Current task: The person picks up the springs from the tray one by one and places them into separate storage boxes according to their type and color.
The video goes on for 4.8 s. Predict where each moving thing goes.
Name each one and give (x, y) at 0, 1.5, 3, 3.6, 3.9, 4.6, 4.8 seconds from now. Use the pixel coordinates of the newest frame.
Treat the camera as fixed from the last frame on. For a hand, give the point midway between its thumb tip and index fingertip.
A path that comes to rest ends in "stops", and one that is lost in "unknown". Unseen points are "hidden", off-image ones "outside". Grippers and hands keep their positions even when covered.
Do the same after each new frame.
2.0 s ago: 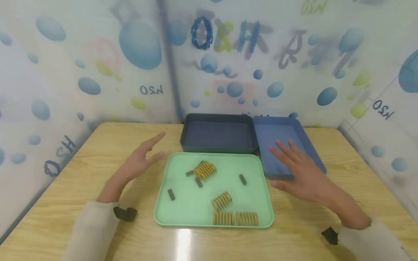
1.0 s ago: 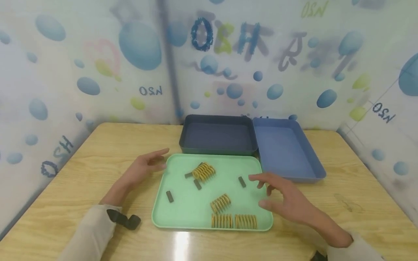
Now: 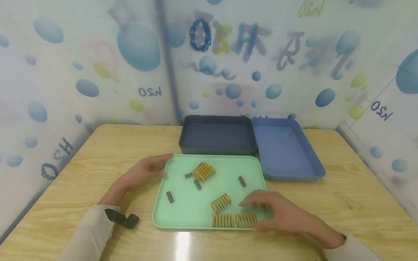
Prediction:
yellow coil spring: (246, 220) (247, 217) (265, 177) (276, 154) (280, 139) (280, 123) (278, 122)
left hand: (166, 165) (166, 167) (166, 167) (176, 151) stops
right hand: (243, 217) (243, 219) (262, 179) (273, 155) (276, 141) (276, 123) (274, 123)

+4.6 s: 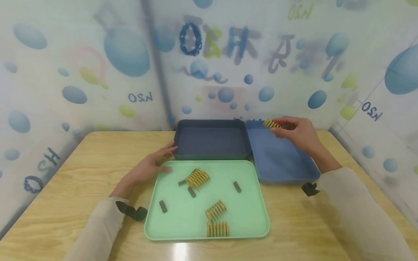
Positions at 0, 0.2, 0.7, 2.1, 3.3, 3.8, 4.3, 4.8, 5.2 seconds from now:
yellow coil spring: (273, 125) (270, 125) (264, 126) (258, 121) (257, 131) stops
left hand: (170, 158) (170, 157) (169, 157) (172, 148) stops
right hand: (269, 126) (267, 126) (263, 127) (257, 123) (256, 133) (255, 133) (257, 128) (255, 123) (251, 129)

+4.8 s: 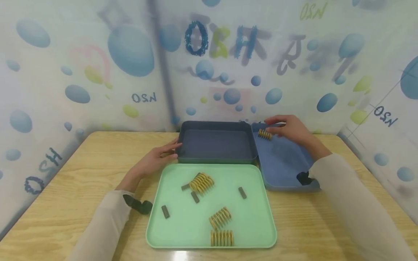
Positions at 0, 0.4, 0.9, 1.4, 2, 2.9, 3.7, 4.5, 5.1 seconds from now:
small dark spring: (242, 193) (242, 193) (242, 193) (242, 193) (242, 193) (237, 195) (237, 195) (238, 194) (238, 183)
right hand: (262, 126) (258, 133) (248, 160) (242, 181) (239, 192) (233, 197) (233, 198) (234, 196) (234, 185)

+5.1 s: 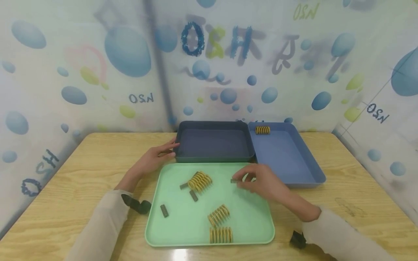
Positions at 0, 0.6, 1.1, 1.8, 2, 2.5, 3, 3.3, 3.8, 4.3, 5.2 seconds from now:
small dark spring: (236, 181) (234, 163) (231, 152) (221, 141) (220, 138) (217, 135) (214, 137) stops
right hand: (232, 183) (230, 165) (226, 155) (216, 143) (214, 140) (212, 137) (210, 139) (211, 140) (211, 140) (211, 139) (216, 134)

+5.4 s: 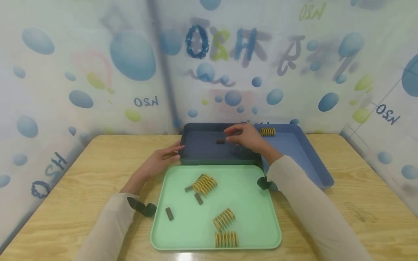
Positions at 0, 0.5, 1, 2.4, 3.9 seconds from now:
right hand: (222, 136) (220, 142) (221, 161) (224, 213) (222, 221)

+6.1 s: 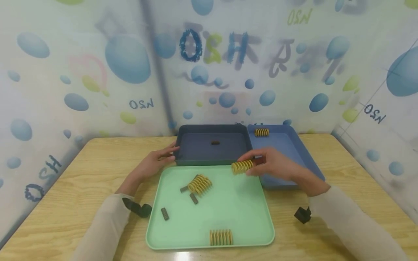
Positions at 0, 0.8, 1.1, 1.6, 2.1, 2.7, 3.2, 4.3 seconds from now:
yellow coil spring: (242, 167) (255, 147) (259, 144) (263, 140) (264, 137) (264, 133) (264, 138) (264, 143)
right hand: (239, 167) (252, 148) (256, 144) (260, 141) (261, 138) (261, 133) (262, 139) (262, 143)

